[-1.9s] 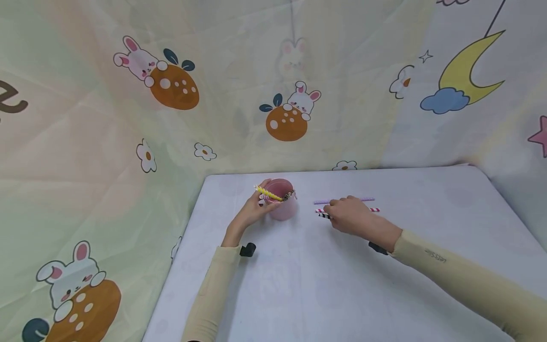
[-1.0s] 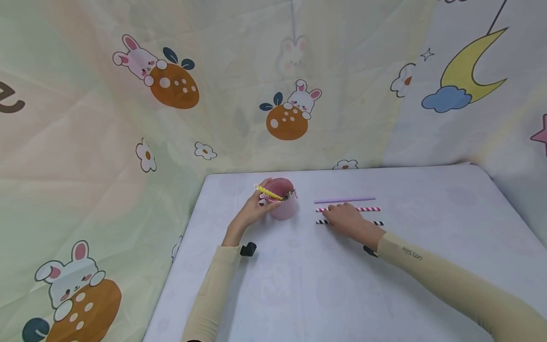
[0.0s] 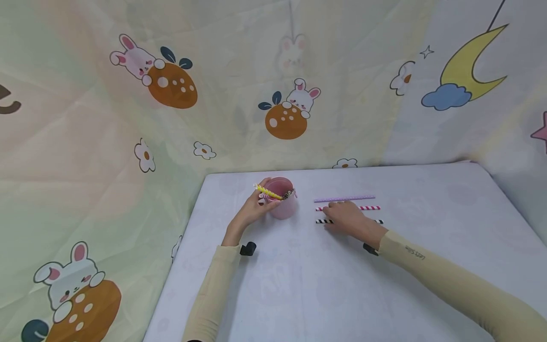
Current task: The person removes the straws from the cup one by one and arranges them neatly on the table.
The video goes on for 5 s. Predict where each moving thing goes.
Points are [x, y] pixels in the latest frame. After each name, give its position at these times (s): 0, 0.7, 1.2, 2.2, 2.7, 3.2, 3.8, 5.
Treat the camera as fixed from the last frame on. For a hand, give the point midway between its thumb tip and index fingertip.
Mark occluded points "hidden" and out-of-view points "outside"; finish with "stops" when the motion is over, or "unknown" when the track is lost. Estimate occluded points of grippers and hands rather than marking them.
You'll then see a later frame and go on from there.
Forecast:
right hand: [328, 222] [322, 213] [318, 196] [293, 188] [280, 187] [270, 194] stops

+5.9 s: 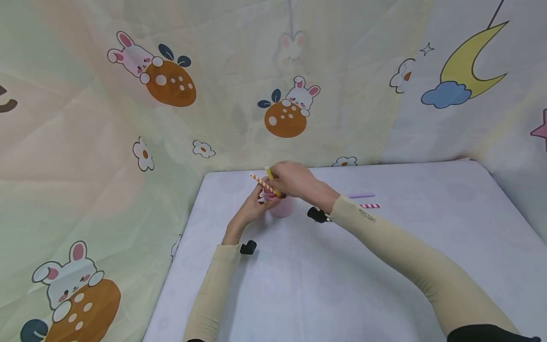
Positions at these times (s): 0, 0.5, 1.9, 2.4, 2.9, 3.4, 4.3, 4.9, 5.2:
yellow straw: [274, 182] [277, 176] [309, 158] [323, 168] [342, 187] [364, 212] [354, 231] stops
right hand: [273, 184] [278, 173] [312, 157] [325, 168] [346, 187] [357, 208] [341, 230] stops

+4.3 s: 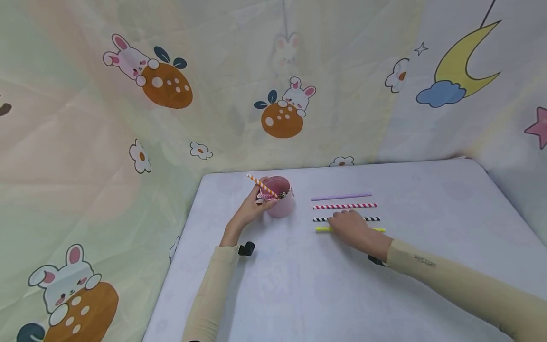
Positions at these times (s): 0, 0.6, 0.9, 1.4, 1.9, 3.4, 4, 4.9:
yellow straw: [350, 230] [349, 228] [349, 228] [349, 229] [337, 227] stops
right hand: [338, 229] [336, 229] [336, 229] [336, 229] [330, 224] [290, 175] [277, 185] [268, 193]

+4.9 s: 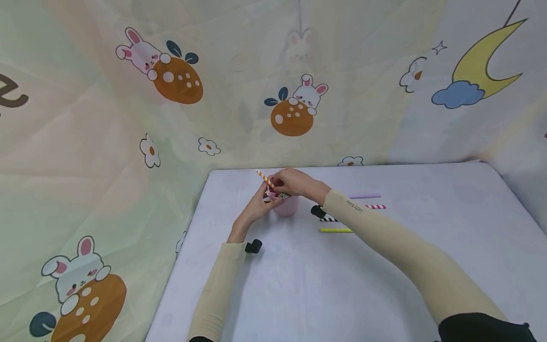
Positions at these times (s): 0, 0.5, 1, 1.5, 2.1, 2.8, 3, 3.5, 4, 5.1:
orange and white striped straw: [271, 184] [271, 185] [272, 180] [275, 175] [278, 169] [286, 162] [291, 160] [307, 162] [324, 177] [359, 232]
right hand: [276, 192] [275, 192] [276, 187] [277, 180] [280, 171] [289, 166] [293, 165] [310, 167] [327, 182] [356, 234]

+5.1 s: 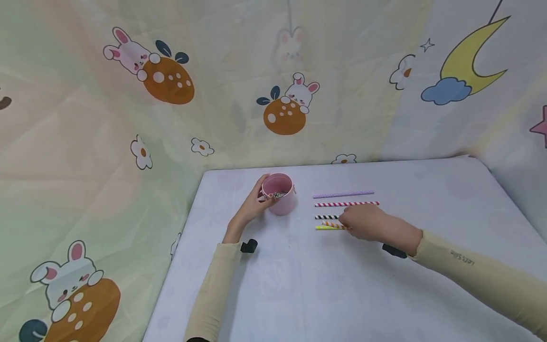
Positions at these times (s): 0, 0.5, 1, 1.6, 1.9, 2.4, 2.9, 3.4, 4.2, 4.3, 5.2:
orange and white striped straw: [352, 229] [352, 241] [353, 241] [352, 241] [353, 241] [354, 241] [349, 240] stops
right hand: [350, 231] [348, 241] [345, 241] [347, 240] [347, 240] [344, 239] [337, 233] [325, 220] [287, 197] [283, 196] [272, 195]

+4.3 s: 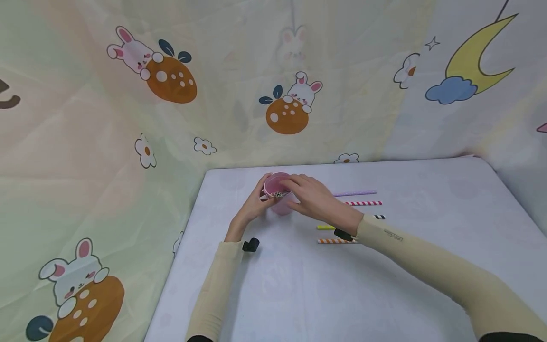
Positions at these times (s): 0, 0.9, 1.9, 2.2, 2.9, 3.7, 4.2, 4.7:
pink and white striped straw: [275, 195] [274, 195] [271, 192] [272, 190] [279, 183] [287, 180] [302, 179] [320, 193]
right hand: [285, 196] [274, 195] [274, 194] [274, 193] [283, 182] [294, 177] [310, 179] [327, 193]

